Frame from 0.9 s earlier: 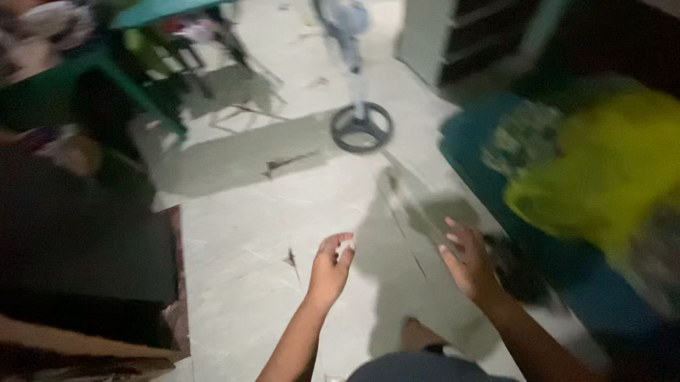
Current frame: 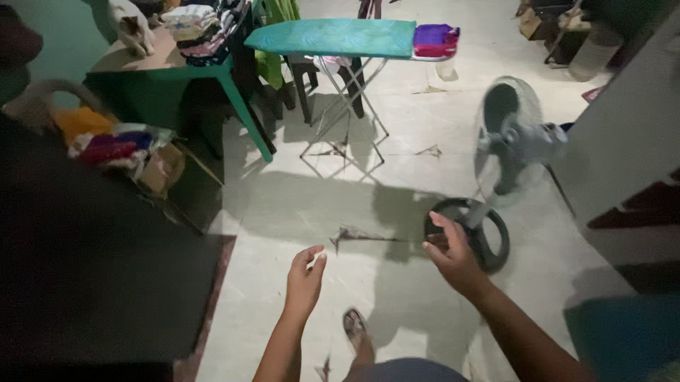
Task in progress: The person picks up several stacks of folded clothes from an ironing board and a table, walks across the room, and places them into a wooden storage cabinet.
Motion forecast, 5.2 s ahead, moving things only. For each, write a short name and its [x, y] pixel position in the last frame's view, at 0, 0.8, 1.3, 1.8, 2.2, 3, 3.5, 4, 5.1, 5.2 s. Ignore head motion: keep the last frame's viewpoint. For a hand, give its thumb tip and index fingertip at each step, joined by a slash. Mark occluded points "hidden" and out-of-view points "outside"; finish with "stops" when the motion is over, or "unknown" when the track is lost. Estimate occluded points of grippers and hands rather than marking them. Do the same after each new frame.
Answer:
stack of folded clothes topped by a white printed shirt: [199, 32] [199, 32] [199, 32] [199, 32] [209, 39] [203, 46] [207, 34] [232, 23] [314, 156] [316, 174]
left hand: [323, 258]/[322, 250] [257, 71]/[256, 69] [204, 18]/[204, 21] outside outside outside outside outside [297, 64]/[317, 88] [304, 80]/[324, 103]
right hand: [429, 246]/[434, 217] [330, 62]/[337, 50] outside outside outside outside outside outside [269, 78]/[292, 113] [269, 95]/[289, 133]

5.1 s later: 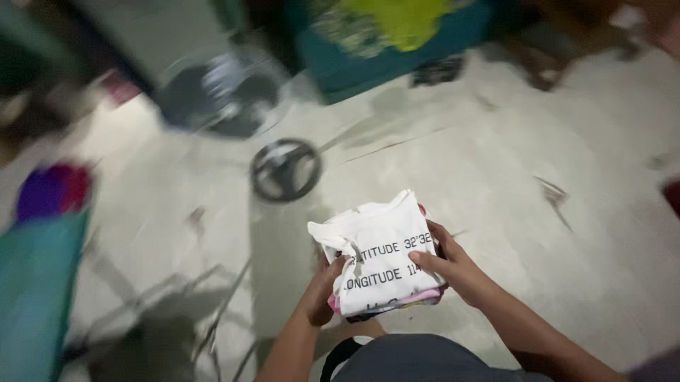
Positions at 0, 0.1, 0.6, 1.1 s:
stack of folded clothes topped by a white printed shirt: [380, 258] [405, 241] [474, 170] [531, 132]
left hand: [345, 255]/[342, 241] [374, 229]/[367, 217] [446, 116]/[445, 120] [505, 69]/[509, 80]
right hand: [412, 254]/[422, 226] [444, 235]/[453, 213] [506, 143]/[530, 154] [572, 90]/[584, 103]

